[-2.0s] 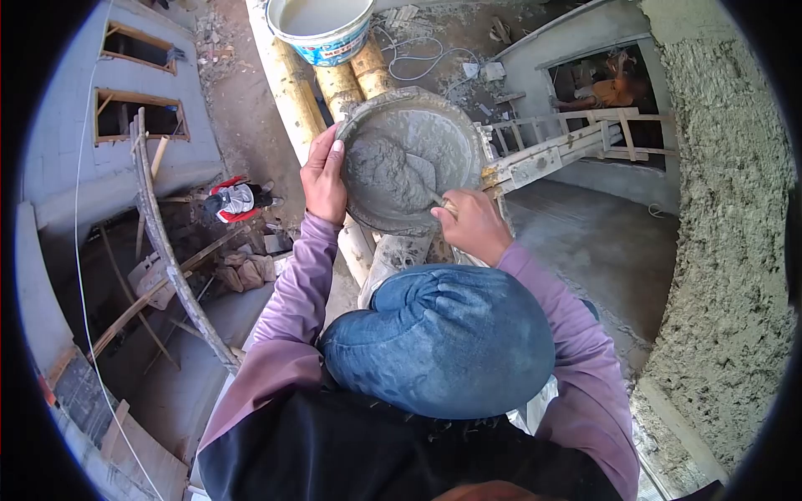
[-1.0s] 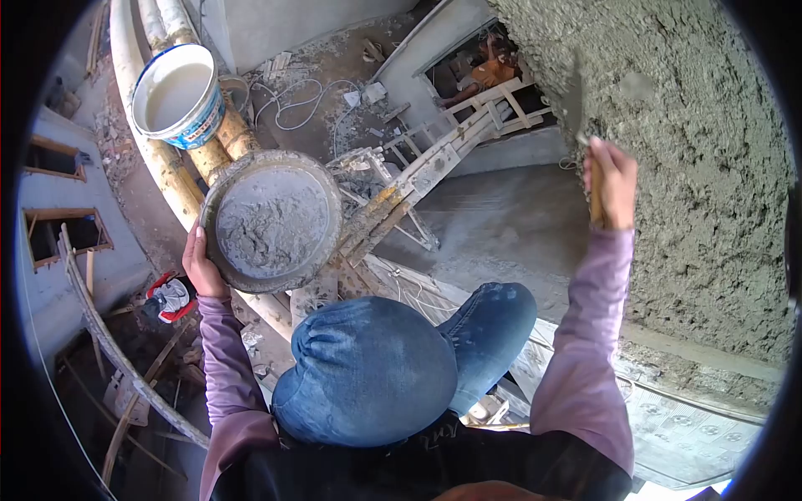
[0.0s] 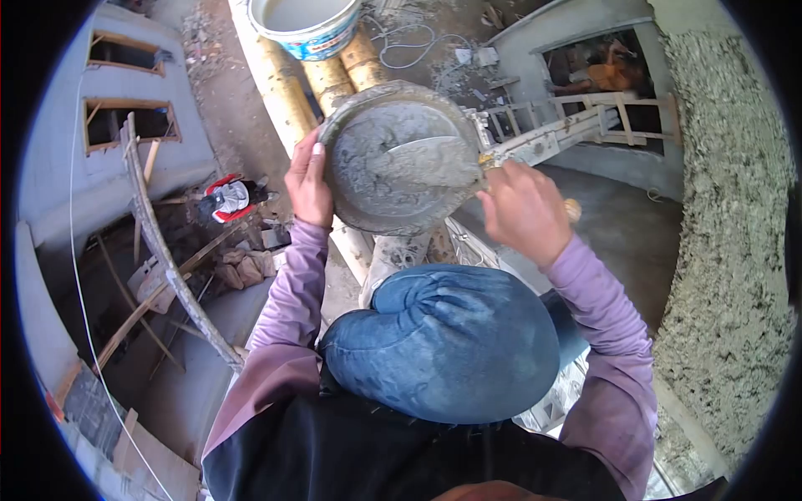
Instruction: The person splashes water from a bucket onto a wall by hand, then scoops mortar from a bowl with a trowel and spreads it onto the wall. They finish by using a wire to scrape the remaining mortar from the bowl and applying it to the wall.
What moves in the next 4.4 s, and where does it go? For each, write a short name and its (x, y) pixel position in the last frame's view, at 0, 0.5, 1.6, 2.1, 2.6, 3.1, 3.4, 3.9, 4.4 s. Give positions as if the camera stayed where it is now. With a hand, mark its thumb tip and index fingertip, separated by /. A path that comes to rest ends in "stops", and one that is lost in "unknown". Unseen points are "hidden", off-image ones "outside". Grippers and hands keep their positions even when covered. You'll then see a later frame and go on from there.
pointed trowel with wooden handle: (451, 168) (428, 197) (768, 271) (446, 147) (447, 179) (771, 159) hidden (679, 44) hidden
right hand: (488, 194)/(498, 190) (459, 217)/(469, 211) (762, 296)/(751, 292) (464, 182)/(476, 172) (488, 217)/(498, 202) unknown

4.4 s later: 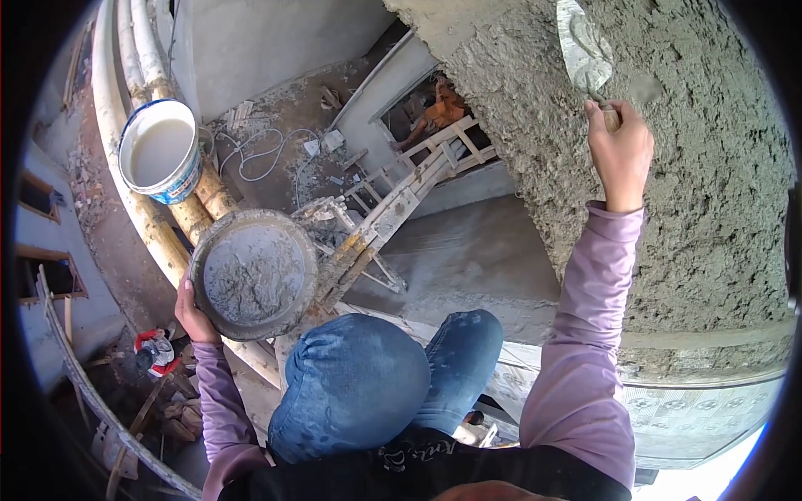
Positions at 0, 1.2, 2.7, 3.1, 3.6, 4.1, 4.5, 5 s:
pointed trowel with wooden handle: (589, 65) (279, 297) (497, 159) (559, 214) (539, 296) (492, 235) (286, 265) (299, 285)
left hand: (185, 282)/(191, 266) (205, 280)/(204, 264) (182, 288)/(188, 276) (178, 289)/(183, 278) (179, 286)/(186, 277) (192, 288)/(192, 269) (213, 283)/(207, 266) (200, 290)/(198, 275)
right hand: (593, 104)/(608, 105) (314, 304)/(317, 298) (509, 188)/(506, 192) (567, 241)/(566, 243) (585, 305)/(584, 296) (522, 272)/(528, 262) (312, 277)/(315, 268) (334, 302)/(338, 293)

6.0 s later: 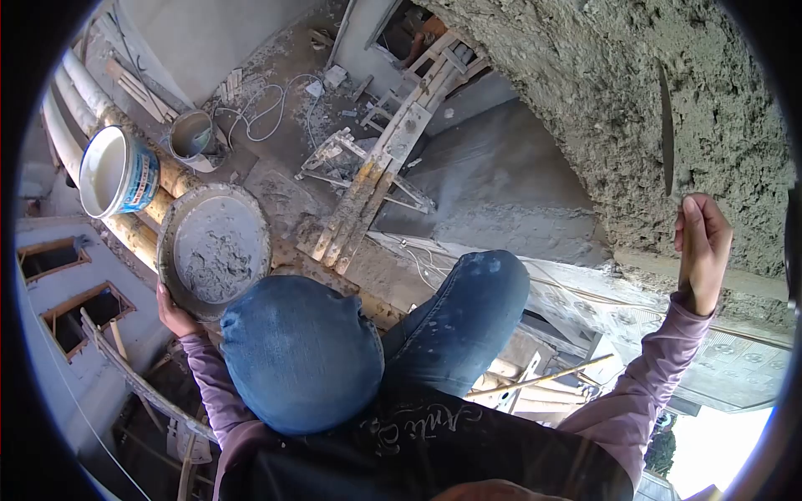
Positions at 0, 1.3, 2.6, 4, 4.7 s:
pointed trowel with wooden handle: (669, 153) (396, 164) (527, 87) (234, 220) (311, 206)
right hand: (692, 199)/(681, 203) (453, 176)/(460, 166) (545, 127)/(561, 125) (262, 237)/(270, 229) (388, 233)/(397, 210)

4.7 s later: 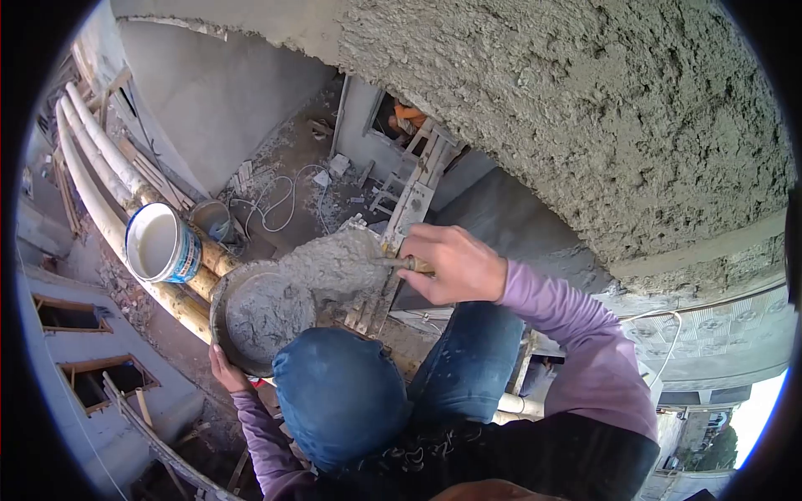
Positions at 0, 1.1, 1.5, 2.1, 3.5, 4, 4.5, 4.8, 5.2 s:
pointed trowel with wooden handle: (357, 262) (519, 114) (606, 103) (488, 136) (355, 63) (414, 31) (494, 37) (520, 33) outside
right hand: (411, 275)/(414, 259) (548, 138)/(549, 144) (640, 139)/(647, 134) (508, 156)/(506, 165) (417, 54)/(423, 91) (438, 42)/(442, 55) (518, 58)/(517, 74) (564, 58)/(579, 52) (355, 7)/(332, 22)

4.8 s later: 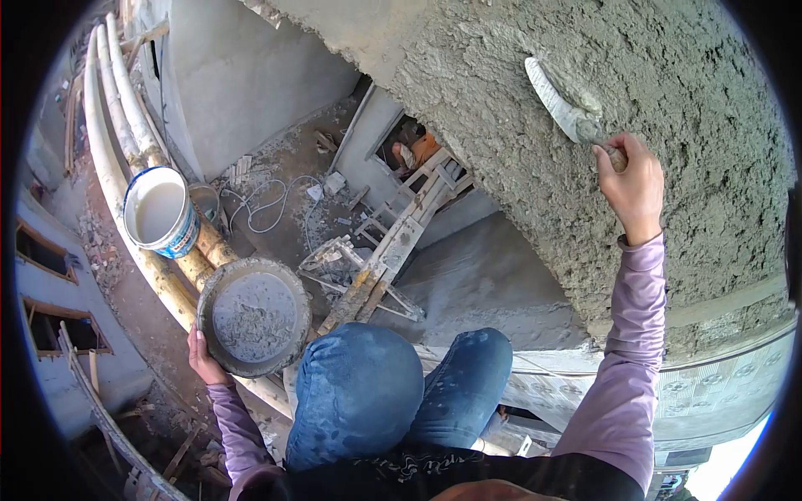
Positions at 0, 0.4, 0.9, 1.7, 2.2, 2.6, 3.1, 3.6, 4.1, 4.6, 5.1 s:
pointed trowel with wooden handle: (570, 113) (453, 34) (455, 86) (428, 33) (278, 296) (282, 314) (144, 164) (142, 174) (136, 198) (140, 99) (460, 266)
round gray mortar bowl: (253, 317) (254, 316) (251, 316) (253, 315) (263, 312) (269, 310) (254, 319) (240, 324) (231, 333) (237, 323) (236, 309)
left hand: (197, 333)/(197, 321) (198, 334)/(197, 321) (196, 333)/(197, 319) (209, 333)/(203, 319) (225, 338)/(211, 317) (233, 332)/(219, 310) (217, 346)/(208, 326) (216, 347)/(204, 327) (216, 348)/(204, 326) (210, 345)/(201, 330) (254, 302)/(253, 289)
right hand: (600, 142)/(612, 139) (500, 70)/(476, 71) (478, 85)/(483, 100) (472, 62)/(485, 52) (305, 323)/(304, 309) (313, 331)/(313, 321) (171, 197)/(174, 191) (163, 205)/(163, 200) (165, 225)/(163, 217) (152, 158)/(161, 140) (480, 300)/(480, 291)

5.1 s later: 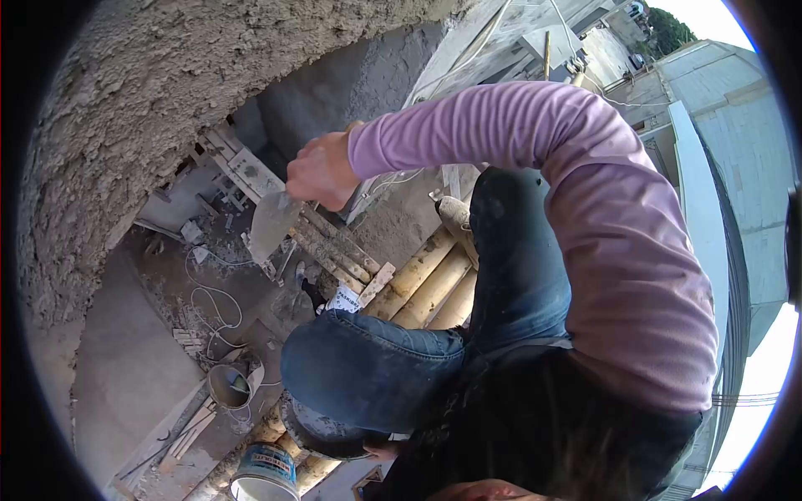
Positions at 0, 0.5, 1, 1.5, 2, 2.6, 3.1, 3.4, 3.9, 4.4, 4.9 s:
pointed trowel with wooden handle: (276, 219) (496, 104) (550, 179) (562, 199) (556, 200) (579, 177) (485, 141) (406, 120) (406, 155) (400, 180) (395, 309)
round gray mortar bowl: (328, 428) (333, 440) hidden hidden hidden hidden (334, 412) (338, 410) (342, 409) (421, 335) (403, 345)
long thin bamboo stick: (546, 56) (546, 56) (553, 130) (563, 154) (559, 154) (556, 145) hidden hidden hidden hidden hidden
left hand: (319, 413)/(306, 408) (303, 376)/(293, 371) (301, 361)/(295, 360) (292, 355)/(289, 355) (291, 355)/(291, 355) (292, 375)/(295, 373) (358, 476)/(345, 467) (343, 471)/(333, 458) (351, 460)/(333, 450) (433, 398)/(425, 387) (419, 401)/(404, 395)
right hand: (330, 197)/(316, 188) (524, 115)/(524, 112) (530, 191)/(539, 202) (552, 204)/(558, 211) (549, 205)/(556, 210) (563, 186)/(565, 197) (468, 135)/(468, 140) (435, 124)/(432, 117) (436, 137)/(419, 132) (426, 151)/(407, 149) (412, 275)/(397, 272)

